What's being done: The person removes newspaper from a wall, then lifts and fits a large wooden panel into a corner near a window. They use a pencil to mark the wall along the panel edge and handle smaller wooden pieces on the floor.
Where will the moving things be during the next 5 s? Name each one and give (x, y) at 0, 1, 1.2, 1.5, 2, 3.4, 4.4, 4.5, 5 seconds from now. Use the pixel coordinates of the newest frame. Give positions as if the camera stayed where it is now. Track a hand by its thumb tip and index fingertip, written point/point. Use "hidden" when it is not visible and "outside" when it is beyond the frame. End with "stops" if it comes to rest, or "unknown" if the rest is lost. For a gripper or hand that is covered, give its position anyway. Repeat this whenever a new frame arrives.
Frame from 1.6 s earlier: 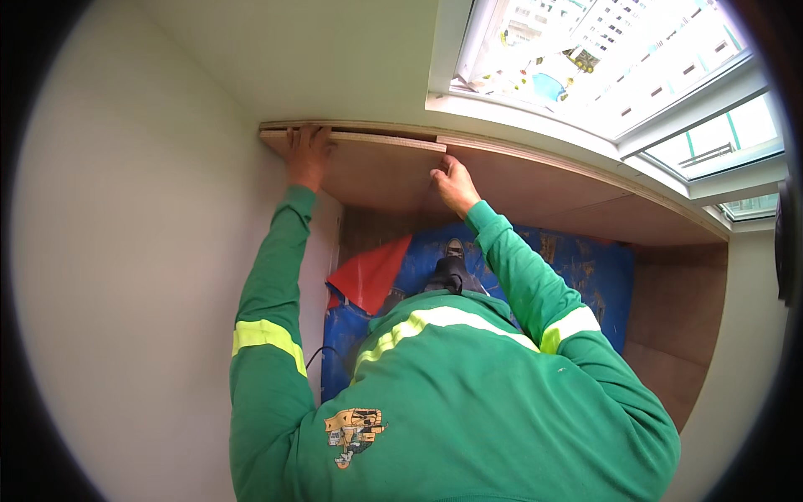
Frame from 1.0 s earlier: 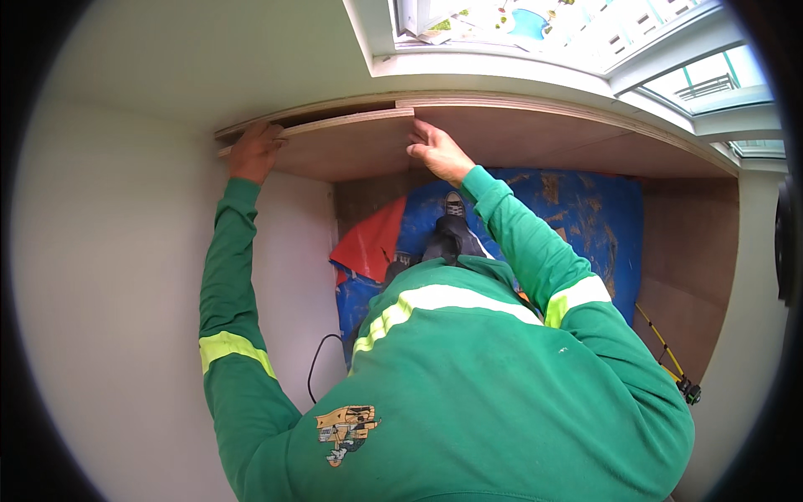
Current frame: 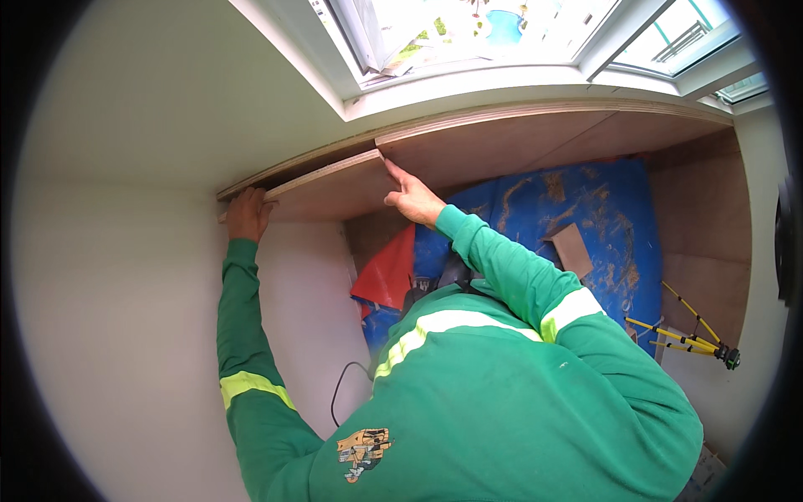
large plywood panel: (326, 195) (334, 190) (333, 188) (336, 185) (338, 183) (328, 180) (334, 189) stops
left hand: (269, 200)/(261, 193) (274, 195)/(258, 184) (274, 192)/(252, 176) (277, 190)/(256, 172) (278, 190)/(258, 171) (328, 198)/(299, 190) (300, 343)/(290, 335) (247, 422)/(236, 424) (247, 483)/(243, 493)
right hand: (388, 199)/(388, 160) (399, 194)/(392, 170) (396, 189)/(392, 168) (401, 188)/(397, 166) (434, 205)/(436, 178) (396, 144)/(411, 127) (400, 138)/(413, 124) (402, 134)/(411, 126) (396, 137)/(405, 122)

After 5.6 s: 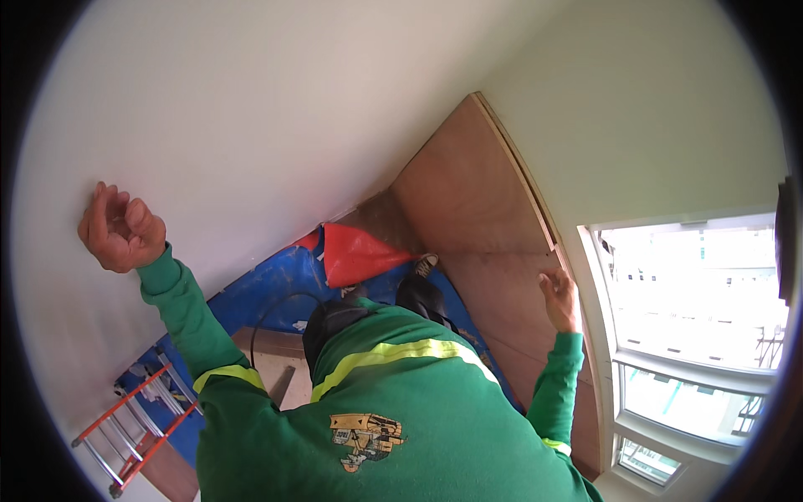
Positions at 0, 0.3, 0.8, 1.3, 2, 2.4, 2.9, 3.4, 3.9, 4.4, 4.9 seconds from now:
left hand: (120, 204)/(101, 187) (101, 194)/(92, 174) (136, 175)/(117, 155) (145, 173)/(120, 160) (139, 163)/(118, 148) (142, 153)/(117, 144) (142, 166)/(123, 152) (152, 161)/(130, 152) (160, 159)/(136, 149) (152, 165)/(134, 150) (154, 165)/(134, 152)
right hand: (538, 276)/(543, 270) (551, 463)/(540, 457) (558, 229)/(562, 206) (538, 251)/(555, 227) (552, 290)/(577, 277) (542, 289)/(572, 284) (548, 289)/(574, 284) (551, 291)/(579, 285) stops

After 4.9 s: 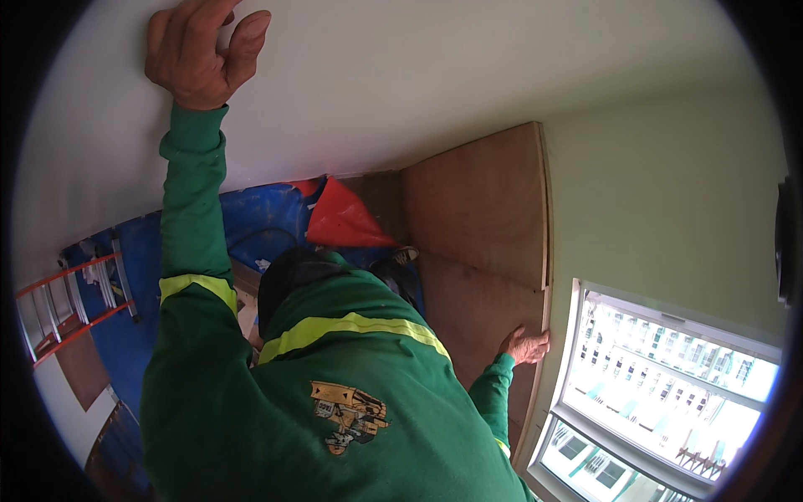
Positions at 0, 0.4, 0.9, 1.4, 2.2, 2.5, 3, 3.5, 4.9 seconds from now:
large plywood panel: (477, 207) (477, 207) (477, 207) (477, 207) (471, 207) (454, 201) (467, 205) (475, 206) (483, 209)
left hand: (254, 14)/outside (255, 10)/outside (225, 5)/outside (468, 95)/(475, 66) (502, 215)/(525, 215) (482, 217)/(495, 224) (494, 217)/(503, 222) (503, 205)/(521, 211) (523, 187)/(548, 187)
right hand: (523, 328)/(550, 331) (523, 330)/(550, 334) (516, 326)/(545, 330) (516, 329)/(541, 326) (486, 307)/(458, 292) (494, 276)/(471, 256) (495, 264)/(492, 258) (489, 305)/(467, 285) (296, 395)/(288, 394)

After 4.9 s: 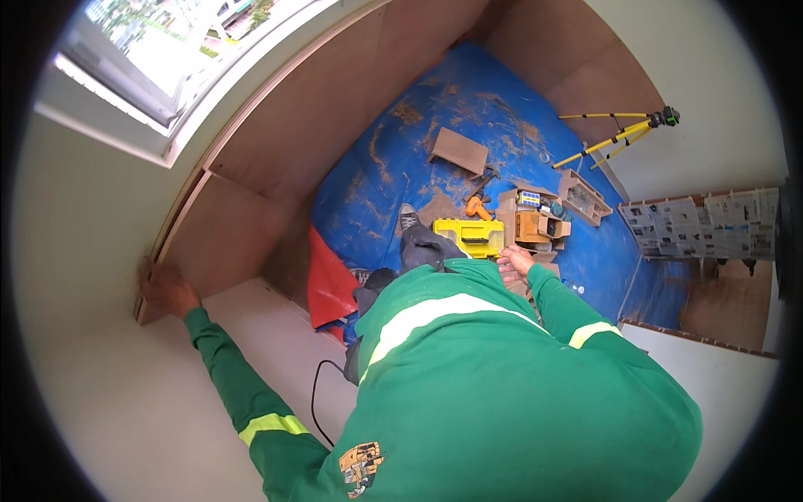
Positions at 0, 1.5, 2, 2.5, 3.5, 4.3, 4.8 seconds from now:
large plywood panel: (216, 245) (225, 238) (269, 92) stops
left hand: (169, 264)/(147, 252) (197, 224)/(163, 222) (204, 247)/(169, 259) (309, 292)/(299, 288) (360, 175)/(350, 173) (421, 171)/(414, 182) (420, 145)/(409, 161)
right hand: (498, 251)/(502, 249) (461, 199)/(457, 208) (482, 187)/(480, 194) (461, 210)/(465, 213) (452, 313)/(446, 315) (448, 313)/(443, 319) (462, 328)/(459, 351)

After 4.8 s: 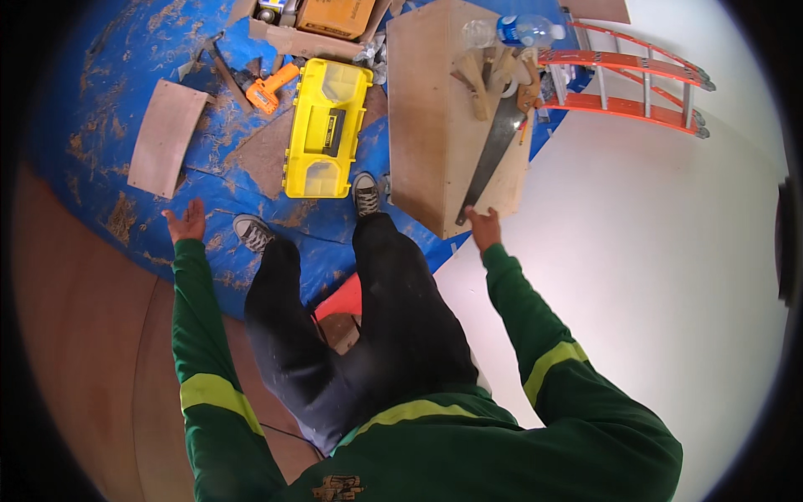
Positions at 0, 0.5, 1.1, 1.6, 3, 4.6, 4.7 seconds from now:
small plywood stool: (167, 138) (154, 136) (235, 412) (373, 446) (324, 393) hidden hidden
wooden block: (474, 83) (478, 95) (466, 73) (464, 184) (328, 323) (286, 345) (283, 344)
left hand: (161, 209)/(186, 207) (143, 175)/(146, 169) (194, 469)/(176, 444) (320, 421)/(327, 422) (313, 375)/(316, 364) (371, 243)/(357, 241) (366, 244)/(351, 243)
right hand: (465, 207)/(486, 210) (467, 107)/(497, 85) (464, 94)/(481, 84) (482, 190)/(479, 176) (292, 314)/(299, 317) (273, 361)/(271, 352) (268, 361)/(266, 353)

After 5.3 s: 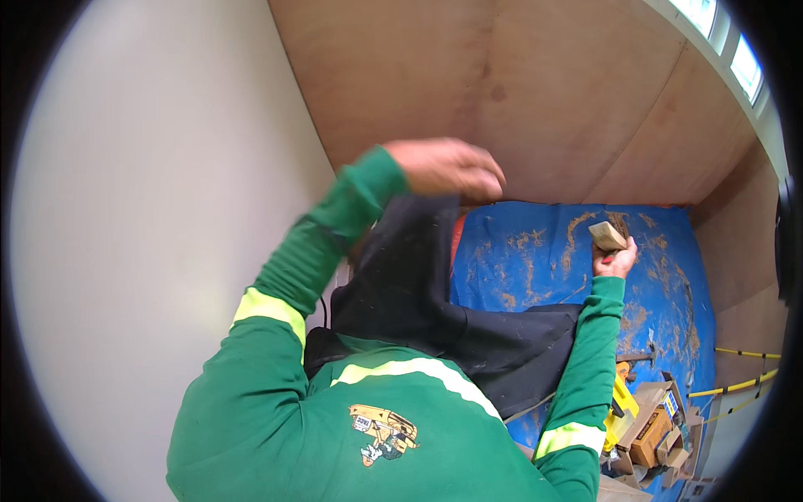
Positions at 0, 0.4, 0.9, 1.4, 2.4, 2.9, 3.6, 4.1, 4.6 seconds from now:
wooden block: (609, 237) (624, 256) (622, 331) (525, 352) (532, 387) hidden hidden hidden hidden
yellow pencil: hidden hidden hidden outside outside outside (472, 79) (375, 218) (346, 209)
left hand: (494, 187)/(500, 186) (289, 53)/(285, 52) (328, 41)/(333, 34) (505, 86)/(518, 70) (542, 210)/(549, 205) (532, 184)/(551, 185) (446, 101)/(471, 104) (378, 223)/(381, 222) (347, 212)/(349, 213)
right hand: (632, 237)/(615, 227) (645, 252)/(632, 246) (630, 320)/(625, 321) (514, 356)/(522, 363) outside outside (476, 139)/(478, 115) (597, 267)/(602, 268) (593, 262)/(599, 266)

